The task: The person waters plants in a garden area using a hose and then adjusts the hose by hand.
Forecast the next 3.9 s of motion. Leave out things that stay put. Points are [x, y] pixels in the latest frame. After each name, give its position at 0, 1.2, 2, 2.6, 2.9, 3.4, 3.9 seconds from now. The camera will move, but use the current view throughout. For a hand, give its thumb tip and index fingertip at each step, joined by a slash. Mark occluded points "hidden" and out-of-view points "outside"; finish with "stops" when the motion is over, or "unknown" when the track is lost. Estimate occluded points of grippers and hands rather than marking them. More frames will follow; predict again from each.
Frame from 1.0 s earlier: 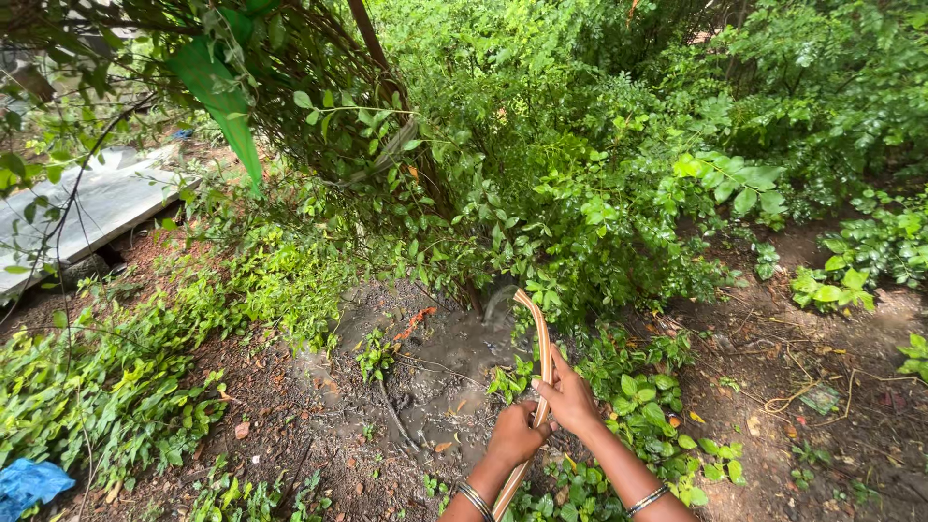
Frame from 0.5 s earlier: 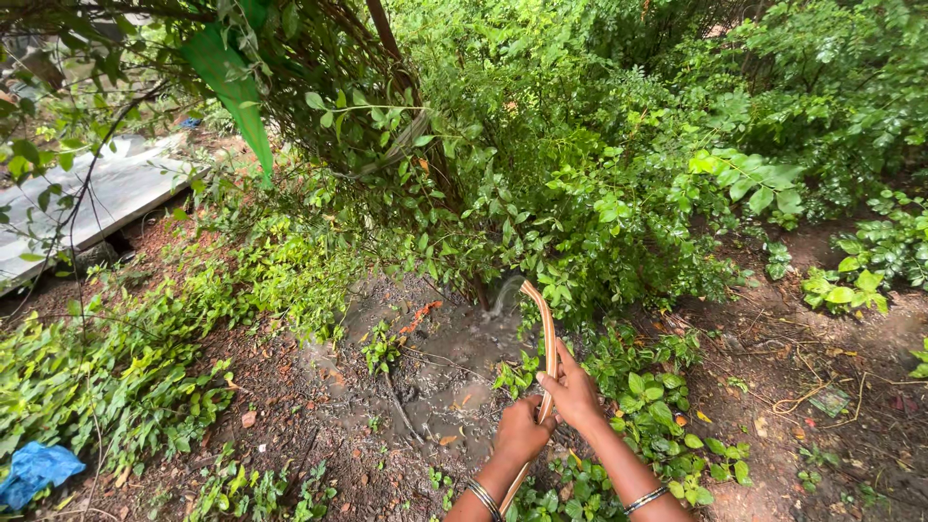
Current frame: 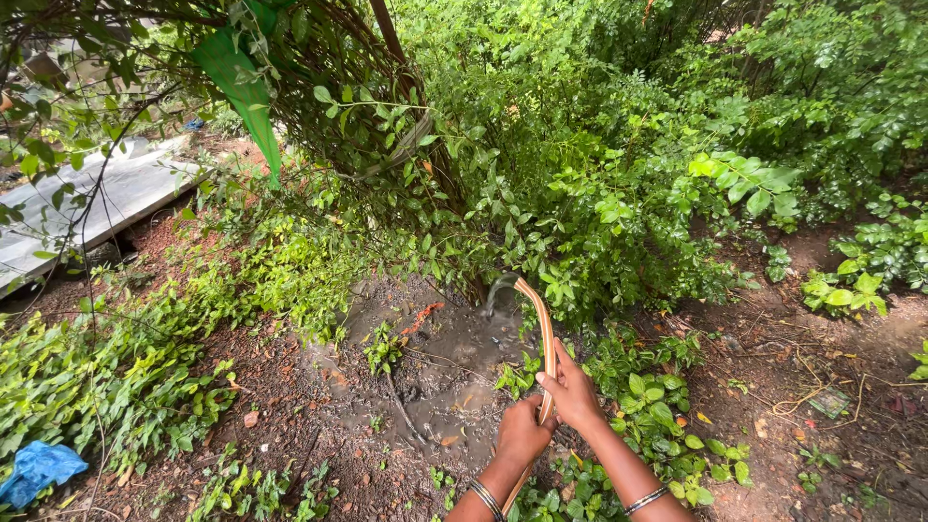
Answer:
tan garden hose: [550, 355] [557, 359] [556, 359] [556, 359] [562, 368] [571, 371] [565, 361]
left hand: [558, 419]/[547, 407] [561, 420]/[553, 410] [565, 421]/[554, 410] [566, 424]/[556, 410] [573, 430]/[563, 422] [583, 434]/[566, 428] [572, 425]/[564, 411]
right hand: [540, 377]/[558, 339] [546, 383]/[565, 343] [546, 381]/[564, 338] [548, 384]/[564, 343] [555, 389]/[570, 347] [563, 389]/[578, 350] [559, 383]/[572, 340]

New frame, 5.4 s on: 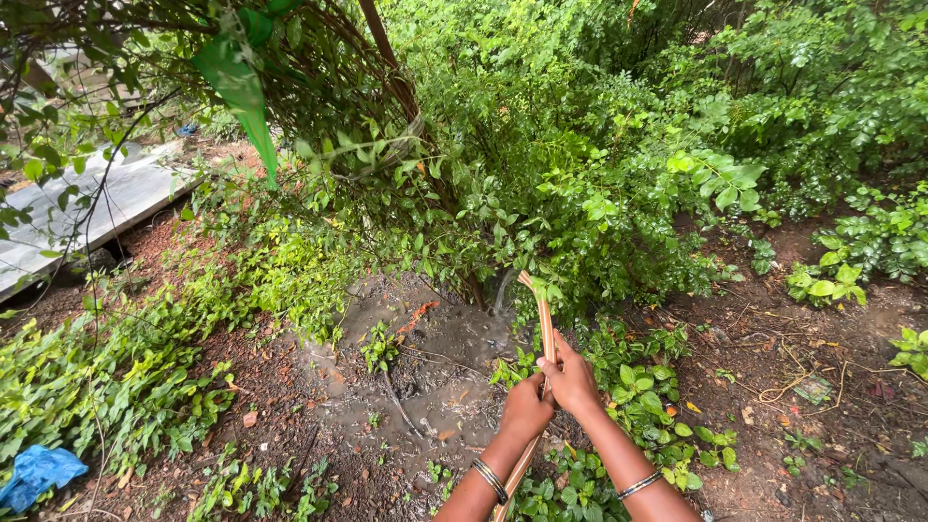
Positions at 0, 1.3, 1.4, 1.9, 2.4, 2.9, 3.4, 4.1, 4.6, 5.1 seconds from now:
tan garden hose: [548, 342] [553, 346] [553, 346] [551, 350] [507, 349] [531, 384] [579, 310] stops
left hand: [551, 393]/[546, 384] [553, 397]/[549, 381] [553, 397]/[550, 381] [557, 406]/[547, 391] [515, 389]/[504, 381] [553, 440]/[532, 415] [552, 368]/[539, 333] outside unknown
right hand: [541, 361]/[556, 328] [545, 364]/[561, 330] [545, 364]/[561, 330] [543, 365]/[559, 333] [556, 375]/[560, 356] [609, 395]/[617, 381] [665, 388]/[683, 367] unknown

